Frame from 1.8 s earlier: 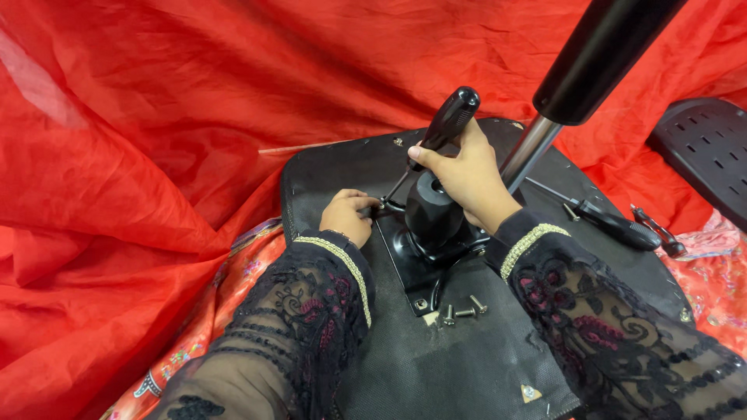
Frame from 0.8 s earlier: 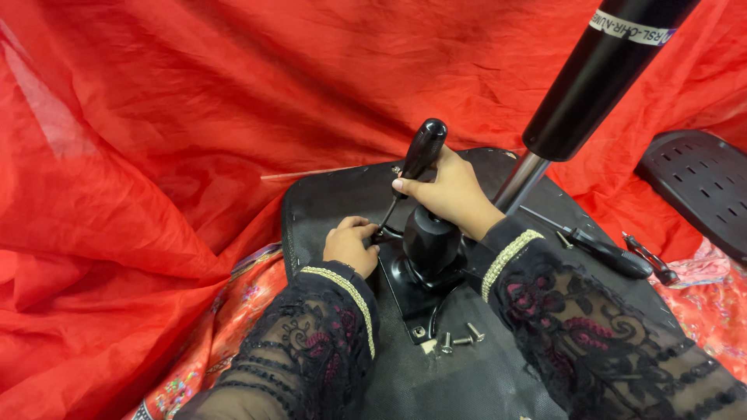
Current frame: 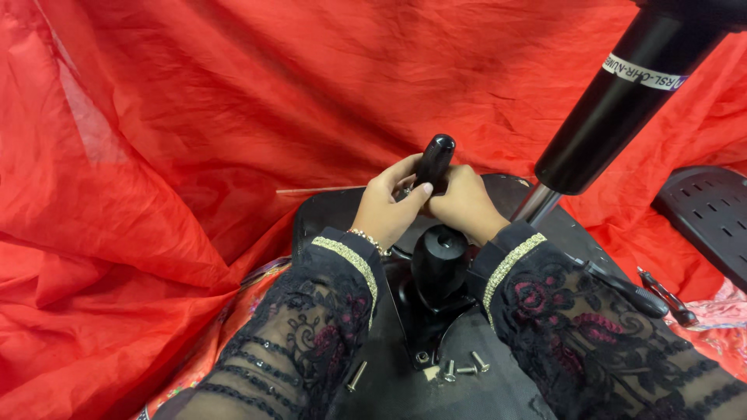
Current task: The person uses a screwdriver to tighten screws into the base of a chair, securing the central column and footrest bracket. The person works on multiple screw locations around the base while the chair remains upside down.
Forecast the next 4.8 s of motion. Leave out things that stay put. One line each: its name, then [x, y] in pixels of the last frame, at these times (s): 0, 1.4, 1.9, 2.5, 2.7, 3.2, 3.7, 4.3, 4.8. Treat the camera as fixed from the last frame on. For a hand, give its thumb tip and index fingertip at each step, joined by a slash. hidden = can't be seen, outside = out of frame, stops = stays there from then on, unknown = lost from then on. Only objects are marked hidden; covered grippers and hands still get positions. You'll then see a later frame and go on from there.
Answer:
black-handled screwdriver: [425, 183] [418, 180] [413, 177] [406, 177] [409, 177] [406, 177] [405, 178] [405, 175] [410, 178]
left hand: [429, 193]/[428, 155] [428, 193]/[414, 162] [427, 183]/[414, 154] [418, 185]/[400, 158] [421, 186]/[411, 155] [421, 186]/[404, 157] [422, 185]/[400, 160] [425, 181]/[411, 151] [432, 183]/[414, 160]
right hand: [418, 200]/[415, 183] [418, 199]/[405, 182] [406, 199]/[404, 166] [411, 198]/[403, 179] [415, 195]/[404, 172] [410, 194]/[395, 178] [415, 195]/[398, 170] stops

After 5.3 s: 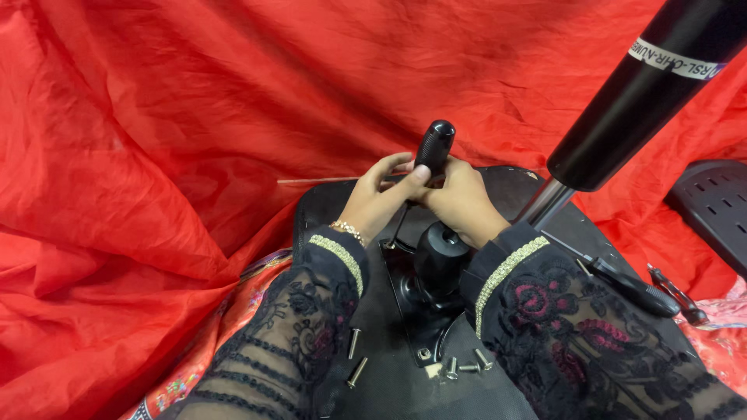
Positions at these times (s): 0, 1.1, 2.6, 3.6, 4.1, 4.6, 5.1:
left hand: [420, 172]/[416, 160] [397, 249]/[396, 239] [402, 248]/[389, 243] [399, 247]/[393, 240] [400, 248]/[395, 241] [406, 251]/[393, 240] [405, 248]/[390, 245]

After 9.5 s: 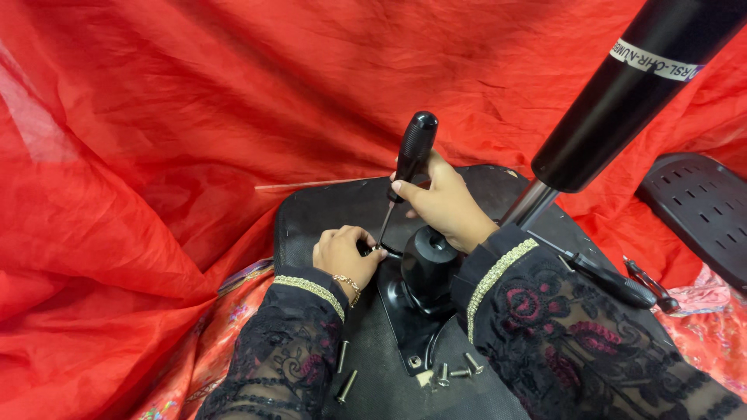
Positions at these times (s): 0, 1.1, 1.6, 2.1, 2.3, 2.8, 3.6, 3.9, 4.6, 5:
right hand: [394, 183]/[400, 165] [398, 178]/[405, 151] [396, 174]/[401, 157] [397, 178]/[406, 153] [387, 180]/[404, 168] [389, 181]/[406, 170] [396, 178]/[407, 143] [390, 176]/[407, 156] [395, 177]/[416, 144] [391, 176]/[410, 149]

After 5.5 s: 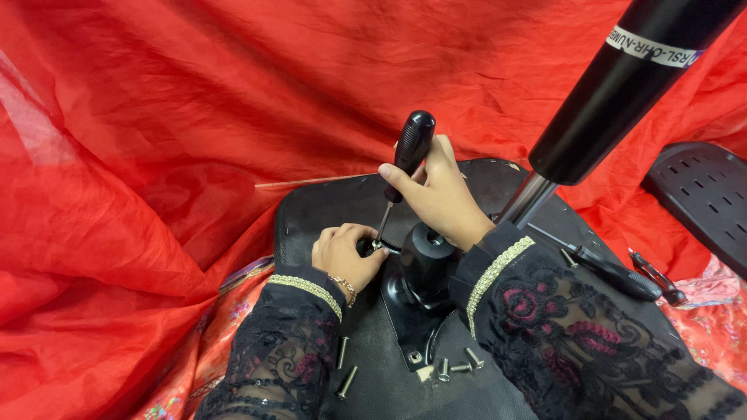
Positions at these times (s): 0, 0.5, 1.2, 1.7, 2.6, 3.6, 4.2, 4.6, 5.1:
black-handled screwdriver: [404, 165] [406, 164] [389, 164] [377, 164] stops
left hand: [386, 251]/[375, 236] [385, 249]/[370, 247] [409, 161]/[393, 127] [409, 162]/[383, 131] [404, 174]/[378, 139] [403, 171]/[376, 140] [400, 169]/[377, 137] [397, 165]/[381, 133] [400, 163]/[383, 128]
right hand: [381, 169]/[407, 152] [383, 174]/[410, 143] [379, 179]/[382, 143] [382, 181]/[380, 157] [375, 186]/[372, 164] [377, 188]/[373, 150] [377, 187]/[373, 160] [390, 183]/[379, 150] [386, 185]/[374, 157]

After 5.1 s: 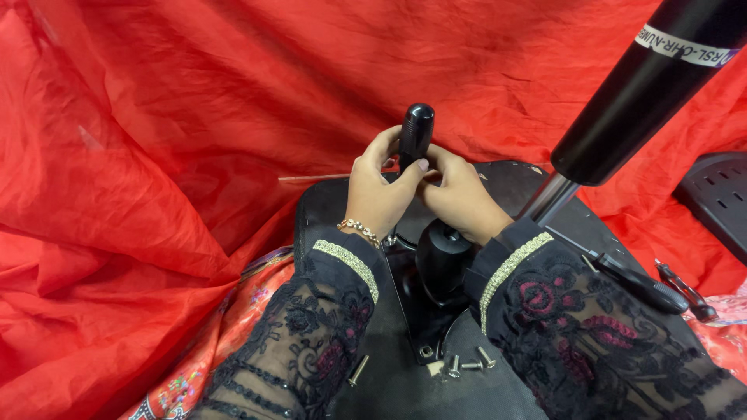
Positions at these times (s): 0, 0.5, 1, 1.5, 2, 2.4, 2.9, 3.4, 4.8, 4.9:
black-handled screwdriver: [409, 159] [407, 155] [409, 164] [419, 161] [424, 160] [435, 158] [431, 159] [451, 148] [619, 267] [629, 283]
silver screw: [390, 240] [387, 239] [390, 242] [388, 239] [391, 244] [391, 241] [390, 240] hidden [447, 349] [444, 352]
left hand: [428, 160]/[413, 125] [427, 162]/[407, 130] [424, 165]/[405, 138] [388, 247]/[392, 230] [394, 246]/[388, 237] [393, 239]/[380, 237] [390, 244]/[375, 244] [392, 238]/[374, 239] [465, 358]/[458, 345] [459, 357]/[454, 348]
right hand: [413, 182]/[403, 154] [416, 182]/[407, 161] [417, 184]/[397, 152] [411, 176]/[408, 165] [415, 173]/[413, 164] [423, 166]/[425, 160] [422, 169]/[422, 163] [439, 156]/[444, 148] [617, 278]/[609, 248] [620, 299]/[610, 268]

